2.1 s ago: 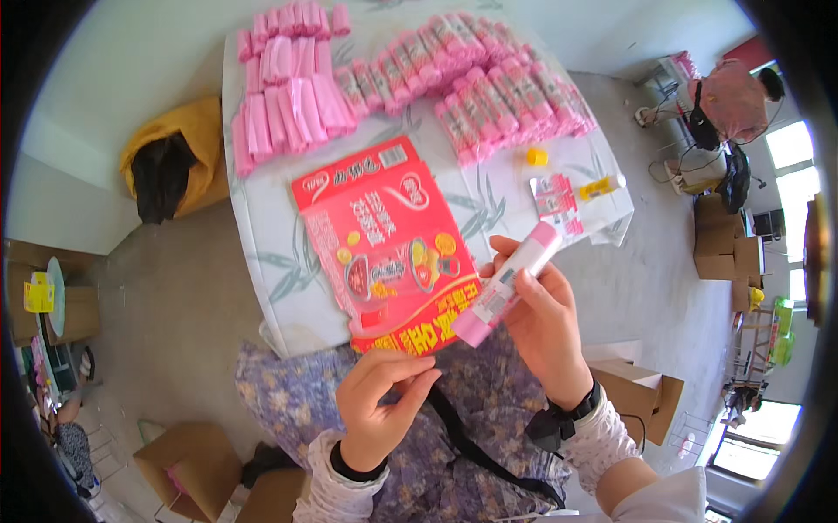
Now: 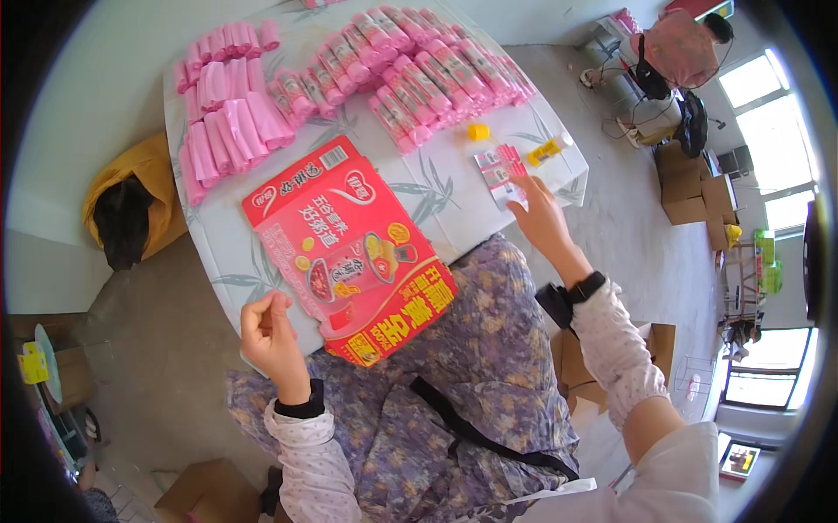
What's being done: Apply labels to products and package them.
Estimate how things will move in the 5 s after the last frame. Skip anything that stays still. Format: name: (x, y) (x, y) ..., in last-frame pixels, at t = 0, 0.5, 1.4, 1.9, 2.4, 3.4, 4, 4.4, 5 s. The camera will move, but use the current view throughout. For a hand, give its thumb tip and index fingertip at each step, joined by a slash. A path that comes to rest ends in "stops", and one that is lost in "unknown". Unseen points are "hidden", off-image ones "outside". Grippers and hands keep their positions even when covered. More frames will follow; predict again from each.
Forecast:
red printed cardboard sheet: (347, 251) (347, 251) (347, 251) (347, 251) (356, 264) (373, 256) (363, 254) stops
white-backed paper label: (508, 191) (502, 194) (485, 208) (442, 256) (440, 270) (435, 263) (395, 293) (373, 295) (370, 296)
left hand: (259, 294)/(279, 316) (319, 327)/(304, 320) (373, 319)/(339, 285) (351, 326)/(327, 299) (349, 336)/(339, 295) (418, 336)/(384, 285) (340, 316)/(324, 301) (383, 328)/(362, 295) (376, 332)/(371, 297)
right hand: (508, 200)/(517, 185) (504, 185)/(512, 185) (502, 219)/(503, 218) (467, 261)/(461, 249) (457, 273)/(454, 257) (451, 269)/(442, 260) (421, 286)/(420, 272) (398, 293)/(398, 279) (542, 189)/(539, 190)

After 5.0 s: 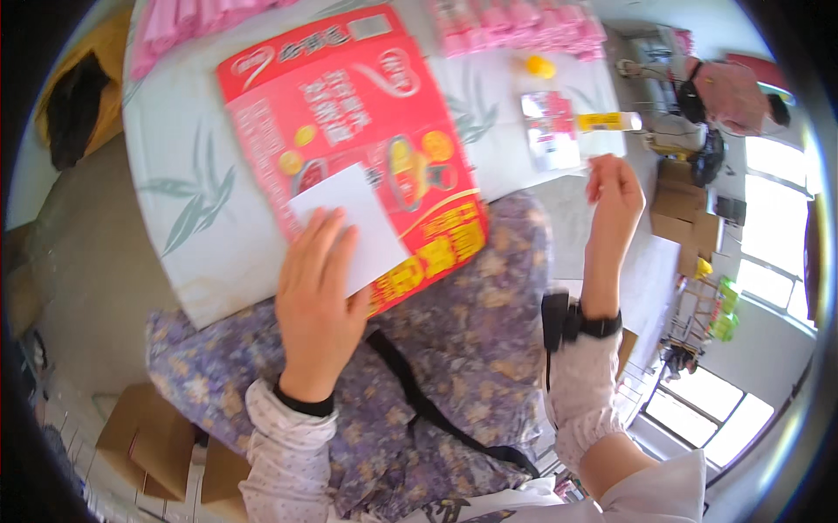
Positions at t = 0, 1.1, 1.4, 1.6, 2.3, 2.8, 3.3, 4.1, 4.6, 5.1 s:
white-backed paper label: (354, 228) (350, 211) (352, 210) (349, 208) (353, 209) (351, 209) (351, 209) (338, 215) (349, 210) (348, 209)
yellow glue stick: (608, 122) (319, 200) (322, 201) (313, 173) (378, 158) (374, 147) (393, 139) (327, 188) (408, 153) (376, 141)
left hand: (352, 277)/(356, 232) (375, 266)/(365, 243) (381, 267)/(369, 242) (380, 267)/(369, 241) (376, 268)/(365, 240) (374, 265)/(363, 237) (375, 267)/(365, 239) (374, 269)/(364, 238) (371, 269)/(361, 237) (365, 266)/(358, 239)
right hand: (600, 160)/(593, 159) (319, 214)/(323, 164) (321, 215)/(317, 170) (308, 191)/(309, 146) (358, 179)/(387, 129) (345, 173)/(372, 115) (367, 163)/(398, 113) (310, 215)/(322, 162) (380, 177)/(410, 129) (344, 174)/(379, 119)

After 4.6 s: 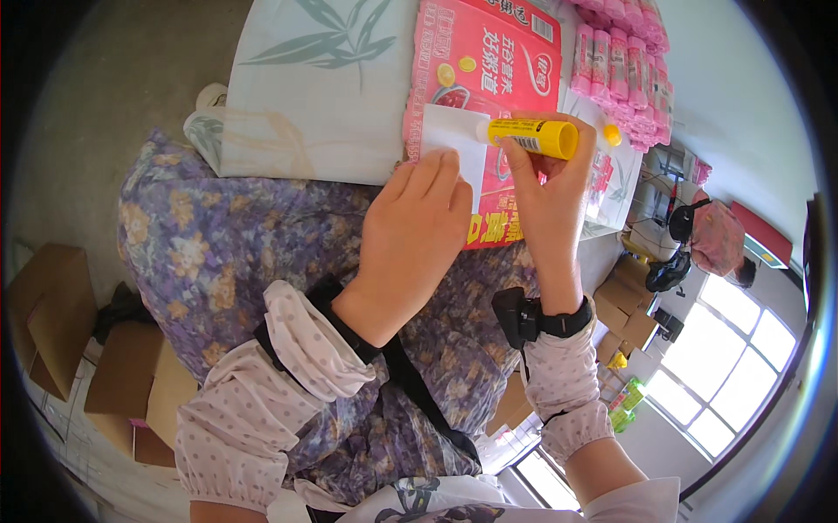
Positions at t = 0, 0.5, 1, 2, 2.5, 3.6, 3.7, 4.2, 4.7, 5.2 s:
white-backed paper label: (454, 148) (454, 146) (437, 146) (455, 158) stops
yellow glue stick: (529, 135) (538, 117) (509, 116) (639, 240) (638, 216) (628, 202) stops
pink bag roll: hidden hidden hidden outside outside (495, 318) (522, 389) (509, 466) (527, 463) (514, 471)
left hand: (445, 209)/(455, 176) (439, 204)/(451, 176) (433, 209)/(451, 174) outside outside (397, 369)/(393, 288) (438, 420)/(427, 352) (466, 449)/(436, 388) (470, 445)/(450, 380) (467, 452)/(452, 409)
right hand: (507, 138)/(550, 121) (502, 118)/(549, 101) (461, 123)/(503, 95) (628, 244)/(618, 219) (613, 204)/(617, 205) (541, 310)/(526, 306) (553, 349)/(532, 313) (463, 438)/(442, 391) (539, 402)/(529, 344) (469, 433)/(458, 393)

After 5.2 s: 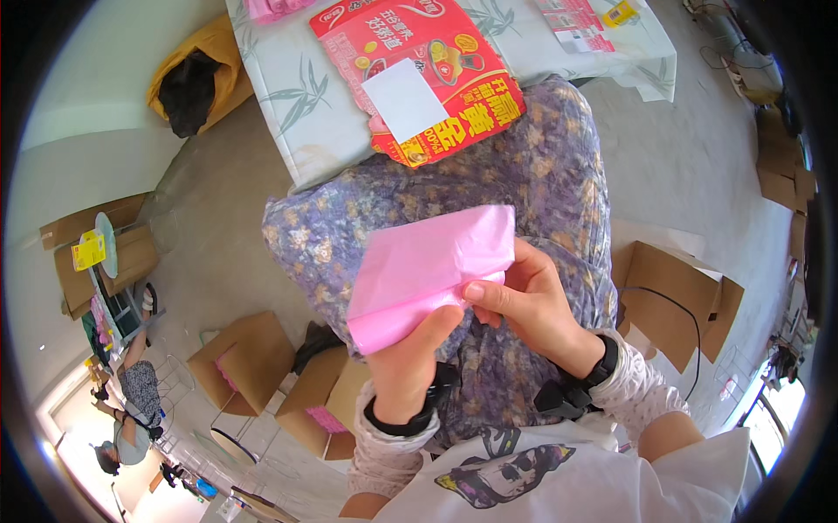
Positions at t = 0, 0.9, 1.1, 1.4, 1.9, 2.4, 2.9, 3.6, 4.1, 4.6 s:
pink bag roll: (426, 288) (457, 276) (450, 265) (445, 239) (417, 180) (396, 115) (397, 98) (403, 103) (398, 98) (406, 89)
left hand: (451, 305)/(414, 254) (454, 318)/(431, 281) (442, 305)/(425, 267) (439, 286)/(428, 249) (424, 241)/(416, 206) (403, 146)/(389, 128) (386, 131)/(370, 119) (412, 145)/(426, 138) (437, 131)/(403, 115) (411, 109)/(405, 104)
right hand: (471, 292)/(459, 256) (482, 309)/(482, 261) (481, 298)/(479, 245) (474, 278)/(471, 231) (465, 219)/(460, 185) (439, 119)/(441, 105) (439, 101)/(438, 91) (439, 95)/(436, 86) stops

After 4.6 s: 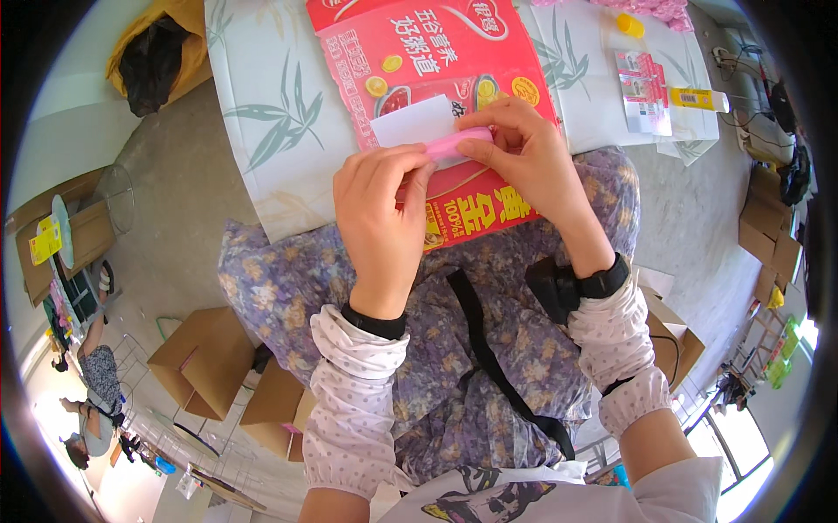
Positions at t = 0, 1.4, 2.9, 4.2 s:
white-backed paper label: (419, 131) (412, 264) (465, 447) (459, 458)
pink bag roll: (432, 150) (375, 299) (474, 462) (463, 468)
left hand: (427, 165)/(421, 160) (290, 394)/(414, 297) (412, 473)/(461, 430) (441, 472)/(454, 454)
right hand: (465, 152)/(465, 127) (448, 284)/(415, 243) (499, 448)/(501, 436) (478, 475)/(473, 451)

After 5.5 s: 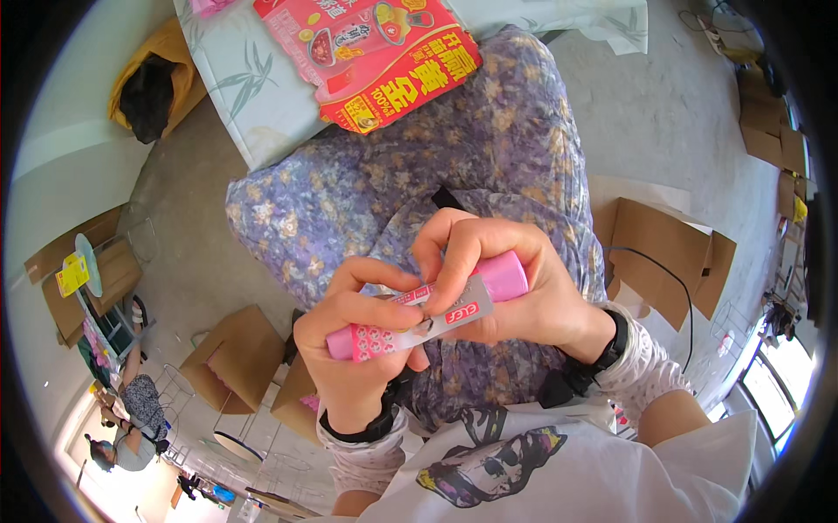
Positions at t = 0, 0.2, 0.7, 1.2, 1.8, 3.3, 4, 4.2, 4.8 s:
white-backed paper label: (422, 316) (413, 321) (418, 315) (432, 309) (408, 312) (404, 280) (417, 297) (425, 280) (431, 241)
pink bag roll: (427, 311) (420, 311) (422, 311) (424, 312) (406, 312) (404, 283) (424, 291) (425, 280) (426, 244)
left hand: (417, 329)/(411, 316) (409, 326)/(397, 315) (411, 353)/(401, 312) (429, 340)/(417, 308) (417, 329)/(393, 290) (381, 319)/(365, 271) (432, 316)/(404, 269) (432, 317)/(369, 288) (440, 290)/(341, 246)
right hand: (450, 346)/(443, 314) (441, 353)/(435, 313) (444, 347)/(443, 311) (459, 343)/(466, 286) (443, 337)/(435, 281) (463, 276)/(421, 213) (455, 304)/(433, 227) (463, 281)/(446, 201) (471, 231)/(461, 162)

